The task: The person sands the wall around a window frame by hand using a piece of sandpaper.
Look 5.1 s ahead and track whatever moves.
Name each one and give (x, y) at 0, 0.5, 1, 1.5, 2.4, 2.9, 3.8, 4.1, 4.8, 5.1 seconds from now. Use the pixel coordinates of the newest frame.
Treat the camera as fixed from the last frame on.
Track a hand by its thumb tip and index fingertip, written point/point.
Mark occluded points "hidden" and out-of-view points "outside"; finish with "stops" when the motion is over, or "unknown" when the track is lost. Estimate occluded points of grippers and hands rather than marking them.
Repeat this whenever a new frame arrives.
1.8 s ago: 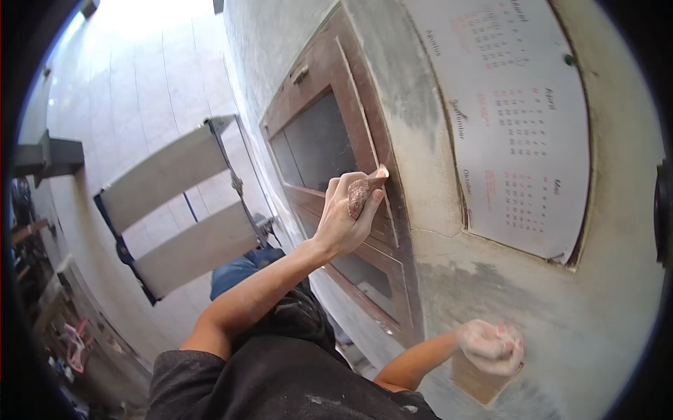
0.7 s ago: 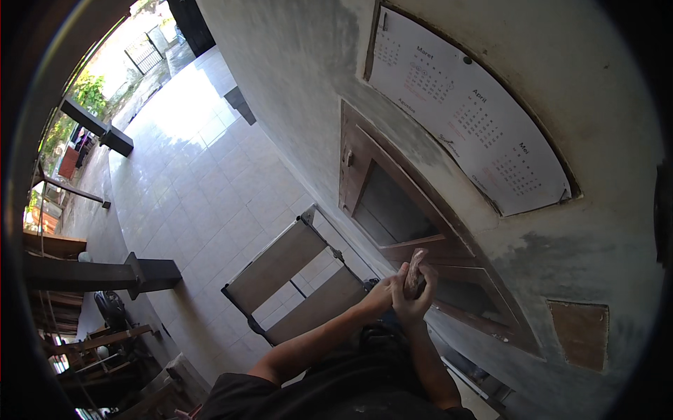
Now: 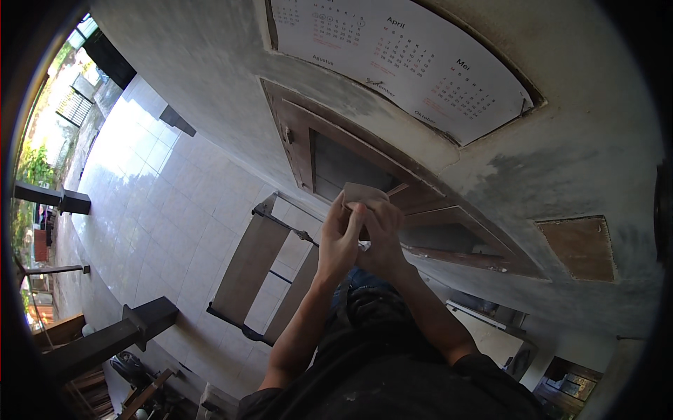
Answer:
folded piece of brown sandpaper: (364, 196) (371, 195) (367, 140) (380, 150) (395, 140) (394, 132) (392, 134) (400, 140) (399, 144) (383, 133)
left hand: (357, 207)/(362, 196) (357, 186)/(359, 178) (265, 177)/(261, 174) (243, 202)/(251, 210) stops
right hand: (353, 232)/(358, 205) (362, 197)/(364, 189) (357, 137)/(371, 152) (362, 136)/(372, 141) (377, 129)/(382, 131) (375, 122)/(379, 125) (377, 128)/(386, 135) (383, 135)/(391, 138) (382, 141)/(393, 146) (371, 131)/(393, 141)

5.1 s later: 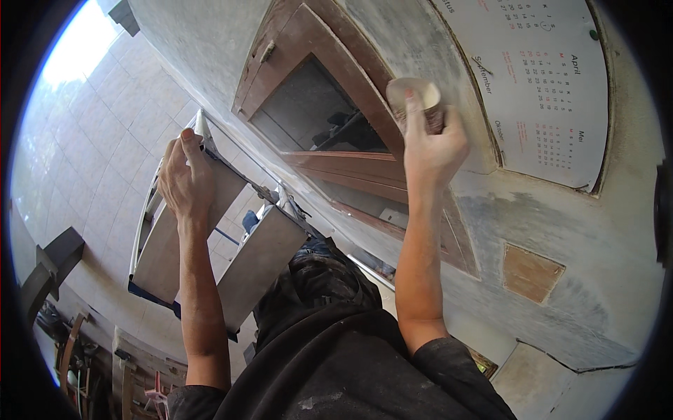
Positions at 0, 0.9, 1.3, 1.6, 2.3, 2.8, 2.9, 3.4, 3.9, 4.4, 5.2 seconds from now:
folded piece of brown sandpaper: (416, 102) (408, 77) (405, 88) (404, 82) (406, 96) (419, 122) (425, 128) (425, 122) (399, 81) (410, 110) (409, 108)
left hand: (185, 130)/(194, 140) (175, 136)/(191, 140) (174, 137)/(189, 144) (172, 138)/(191, 143) (176, 132)/(192, 144) (173, 137)/(189, 147) (175, 135)/(192, 146) (175, 131)/(191, 143) (171, 132)/(189, 143) stops
right hand: (407, 95)/(420, 115) (402, 73)/(425, 99) (397, 85)/(423, 115) (399, 79)/(425, 108) (399, 85)/(423, 112) (404, 95)/(428, 124) (409, 104)/(431, 132) (419, 105)/(435, 140) (397, 80)/(422, 110) (403, 95)/(421, 128) (401, 96)/(423, 122)

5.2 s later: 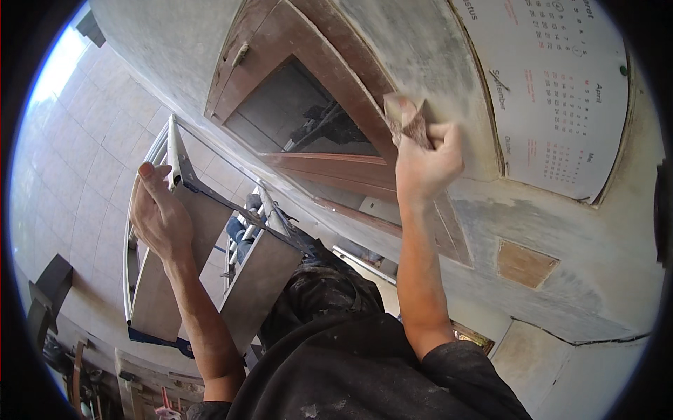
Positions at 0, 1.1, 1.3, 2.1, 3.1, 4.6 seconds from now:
folded piece of brown sandpaper: (406, 118) (423, 137) (413, 179) (353, 189) (397, 103) (378, 108)
left hand: (141, 168)/(165, 170) (142, 163)/(164, 170) (145, 159)/(164, 171) (379, 227)/(363, 187) (400, 129)/(393, 98) (378, 139)/(387, 101)
right hand: (397, 104)/(421, 132) (423, 128)/(438, 161) (416, 172)/(429, 191) (360, 212)/(365, 195) (555, 261)/(564, 261) (561, 259)/(567, 259)

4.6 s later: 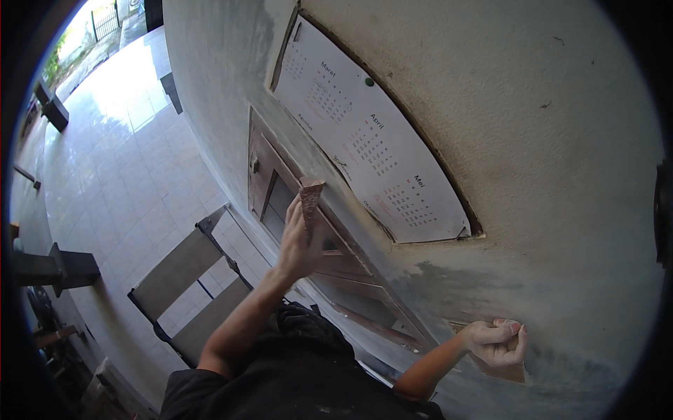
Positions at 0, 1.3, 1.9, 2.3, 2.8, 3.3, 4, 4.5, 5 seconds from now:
folded piece of brown sandpaper: (310, 201) (300, 224) (294, 181) (303, 190) (305, 189) (301, 182) (297, 181) (302, 186) (290, 174)
left hand: (313, 222)/(314, 195) (312, 235)/(305, 209) (316, 192)/(309, 157) (321, 194)/(310, 171) (318, 197)/(312, 170) (324, 201)/(321, 166) (322, 200)/(309, 159) (325, 203)/(315, 163) (326, 199)/(311, 158)

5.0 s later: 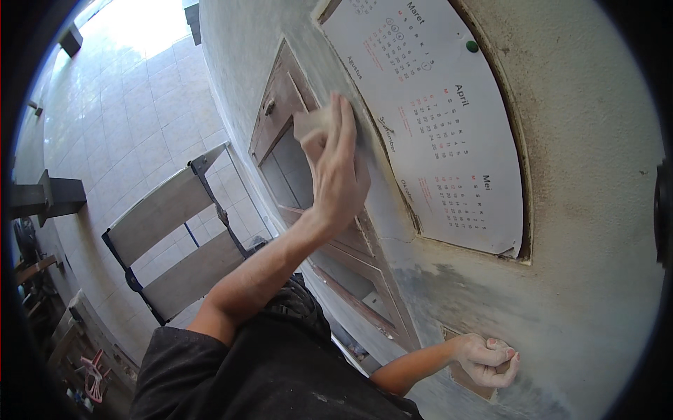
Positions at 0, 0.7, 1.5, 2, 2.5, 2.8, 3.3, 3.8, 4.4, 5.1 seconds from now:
folded piece of brown sandpaper: (317, 124) (324, 129) (347, 163) (342, 135) (350, 164) (340, 140) (350, 168) (326, 124) (355, 178) (354, 175)
left hand: (350, 162)/(348, 113) (357, 171)/(362, 122) (368, 185)/(372, 139) (374, 177)/(382, 132) (382, 196)/(388, 152) (380, 180)/(382, 134) (374, 193)/(378, 146) (373, 158)/(366, 107) (377, 204)/(385, 162) (375, 201)/(383, 156)

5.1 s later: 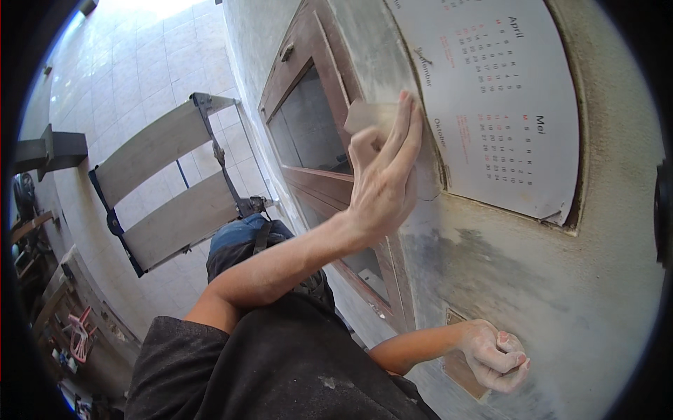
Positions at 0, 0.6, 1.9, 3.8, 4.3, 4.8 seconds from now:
folded piece of brown sandpaper: (374, 118) (373, 111) (358, 68) (378, 104) (381, 110) (324, 131)
left hand: (394, 151)/(411, 99) (407, 156)/(416, 100) (398, 119)/(405, 65) (387, 145)/(399, 103) (386, 156)/(405, 108) (324, 151)/(332, 133)

